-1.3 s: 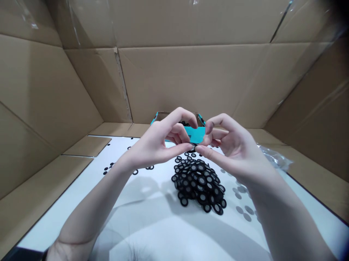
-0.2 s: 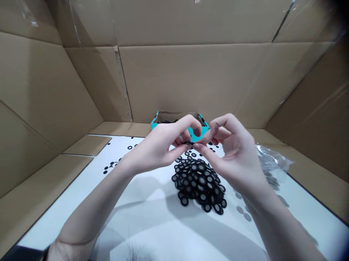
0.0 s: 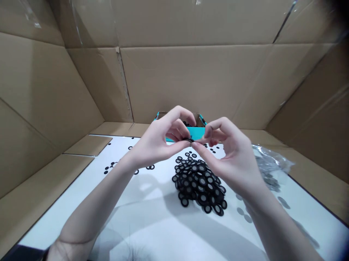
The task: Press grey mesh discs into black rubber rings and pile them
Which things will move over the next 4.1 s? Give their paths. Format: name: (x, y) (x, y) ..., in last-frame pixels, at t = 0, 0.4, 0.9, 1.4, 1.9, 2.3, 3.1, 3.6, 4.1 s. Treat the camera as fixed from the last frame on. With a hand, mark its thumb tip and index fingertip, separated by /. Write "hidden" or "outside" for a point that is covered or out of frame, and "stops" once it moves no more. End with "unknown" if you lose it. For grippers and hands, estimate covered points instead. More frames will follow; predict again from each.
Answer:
black rubber ring with grey mesh disc: (189, 141) (191, 137) (184, 143) (188, 140) (187, 143) (186, 146) (189, 144) (191, 149) (198, 169)
left hand: (192, 143)/(193, 128) (194, 140)/(192, 127) (185, 144)/(190, 133) (187, 142)/(192, 133) (184, 144)/(192, 133) (185, 147)/(193, 142) (189, 148)/(203, 128) (182, 149)/(211, 137) (157, 142)/(159, 136)
right hand: (195, 143)/(205, 140) (196, 140)/(208, 135) (192, 145)/(202, 141) (193, 143)/(209, 138) (193, 142)/(209, 137) (194, 145)/(211, 145) (192, 142)/(198, 135) (188, 149)/(194, 134) (200, 170)/(200, 166)

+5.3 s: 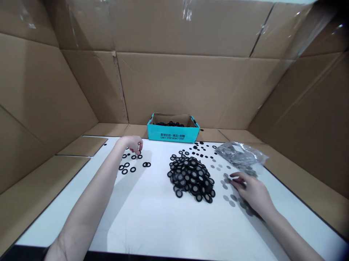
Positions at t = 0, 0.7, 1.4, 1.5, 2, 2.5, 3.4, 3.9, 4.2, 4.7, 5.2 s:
black rubber ring: (139, 146) (148, 145) (179, 143) (179, 142) (177, 139) (181, 141) (184, 140) (182, 142) (182, 140) (180, 142) (179, 144)
grey mesh disc: (231, 178) (236, 165) (182, 143) (182, 142) (179, 139) (181, 141) hidden hidden hidden hidden hidden
left hand: (142, 153)/(140, 151) (149, 148)/(147, 146) (184, 152)/(184, 137) (185, 150)/(185, 135) (179, 139)/(183, 128) (180, 140)/(182, 130) (184, 143)/(191, 134) (183, 144)/(191, 135) (183, 143)/(192, 135) (181, 145)/(189, 137) (180, 146)/(188, 144)
right hand: (233, 181)/(230, 179) (237, 164)/(239, 168) (183, 141)/(188, 135) (182, 139)/(188, 134) (180, 140)/(188, 129) (185, 143)/(198, 133) (187, 141)/(195, 134) (185, 144)/(197, 138) (186, 144)/(195, 137) (184, 144)/(195, 139) (186, 145)/(198, 143)

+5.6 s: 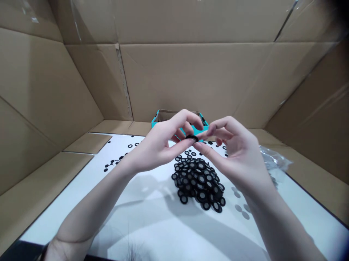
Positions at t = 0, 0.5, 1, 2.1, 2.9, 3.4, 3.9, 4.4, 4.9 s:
black rubber ring: (192, 138) (185, 147) (189, 146) (190, 142) (193, 148) (192, 149) (196, 139) (186, 150) (192, 143)
left hand: (193, 142)/(199, 133) (184, 148)/(197, 143) (186, 148)/(196, 144) (187, 142)/(193, 132) (188, 151)/(209, 140) (194, 158)/(212, 142) (194, 144)/(200, 130) (182, 141)/(195, 136) (186, 146)/(195, 139)
right hand: (195, 142)/(208, 138) (192, 148)/(205, 144) (197, 148)/(208, 146) (192, 142)/(213, 141) (191, 148)/(203, 135) (189, 147)/(201, 136) (193, 140)/(212, 129) (186, 149)/(201, 137) (191, 144)/(211, 133)

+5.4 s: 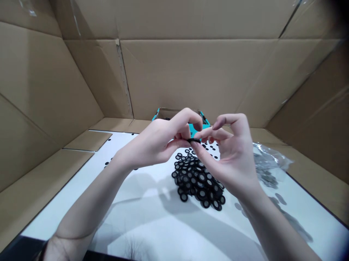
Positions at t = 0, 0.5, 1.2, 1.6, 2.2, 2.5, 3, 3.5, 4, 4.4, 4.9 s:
black rubber ring: (194, 141) (197, 140) (198, 143) (198, 142) (197, 146) (202, 167) hidden hidden hidden hidden hidden
black rubber ring: hidden hidden hidden hidden hidden hidden hidden (143, 139) (143, 139) (142, 139) (159, 135)
grey mesh disc: hidden hidden hidden hidden hidden hidden hidden hidden hidden (240, 182) (227, 164)
left hand: (185, 141)/(196, 134) (190, 143)/(202, 128) (202, 149)/(213, 126) (199, 149)/(215, 121) (194, 151)/(206, 121) (176, 140)/(179, 134) (145, 143)/(144, 140) (140, 142)/(139, 138) (142, 142)/(141, 138) (143, 141)/(142, 138) (158, 137)/(159, 136)
right hand: (193, 145)/(214, 131) (194, 140)/(214, 127) (195, 143)/(203, 130) (197, 139)/(203, 130) (195, 147)/(203, 136) (201, 167)/(204, 168) (232, 170)/(226, 167) (245, 187)/(242, 180) (241, 183)/(238, 178) (241, 183)/(240, 184) (229, 166)/(229, 167)

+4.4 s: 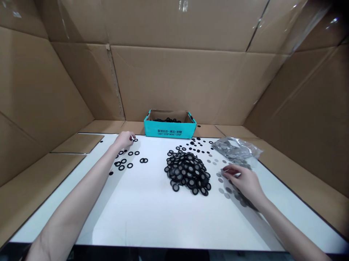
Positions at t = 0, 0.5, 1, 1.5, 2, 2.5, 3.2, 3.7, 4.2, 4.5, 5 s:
black rubber ring: (135, 140) (152, 134) (160, 138) (170, 139) (179, 128) (175, 125) (175, 125) (173, 130) (172, 128) (174, 127) (171, 128)
grey mesh disc: (223, 171) (211, 155) (216, 159) (209, 152) (179, 128) (175, 124) (175, 126) (173, 130) hidden hidden hidden
left hand: (136, 141)/(135, 138) (151, 136)/(152, 135) (161, 138)/(164, 138) (172, 139)/(173, 136) (179, 132)/(182, 123) (177, 125)/(179, 116) (176, 127)/(175, 115) (172, 132)/(175, 125) (172, 129)/(177, 118) (175, 127)/(179, 118) (172, 130)/(175, 119)
right hand: (224, 172)/(223, 173) (212, 156)/(213, 158) (216, 157)/(217, 160) (209, 151)/(213, 150) (182, 126)/(194, 121) (178, 124)/(183, 117) (179, 128)/(190, 119) (178, 130)/(190, 121) (177, 129)/(183, 120) (178, 127)/(186, 121) (177, 129)/(184, 126)

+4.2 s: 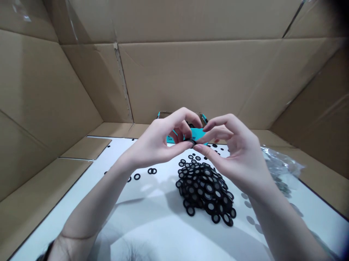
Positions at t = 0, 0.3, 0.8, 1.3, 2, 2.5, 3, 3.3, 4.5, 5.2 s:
black rubber ring: (190, 142) (193, 141) (188, 143) (189, 146) (189, 143) (191, 141) (187, 146) (190, 143) (195, 146) (195, 147)
left hand: (191, 144)/(198, 131) (194, 142)/(201, 131) (190, 145)/(195, 132) (188, 148)/(197, 142) (188, 145)/(198, 137) (191, 144)/(198, 132) (185, 148)/(196, 144) (190, 145)/(199, 139) (196, 152)/(211, 132) (194, 154)/(218, 134)
right hand: (197, 144)/(207, 133) (199, 142)/(211, 135) (196, 144)/(208, 141) (196, 147)/(213, 142) (196, 146)/(212, 144) (195, 146)/(210, 144) (194, 149)/(210, 145) (197, 146)/(212, 142) (197, 145)/(207, 138) (193, 146)/(204, 134)

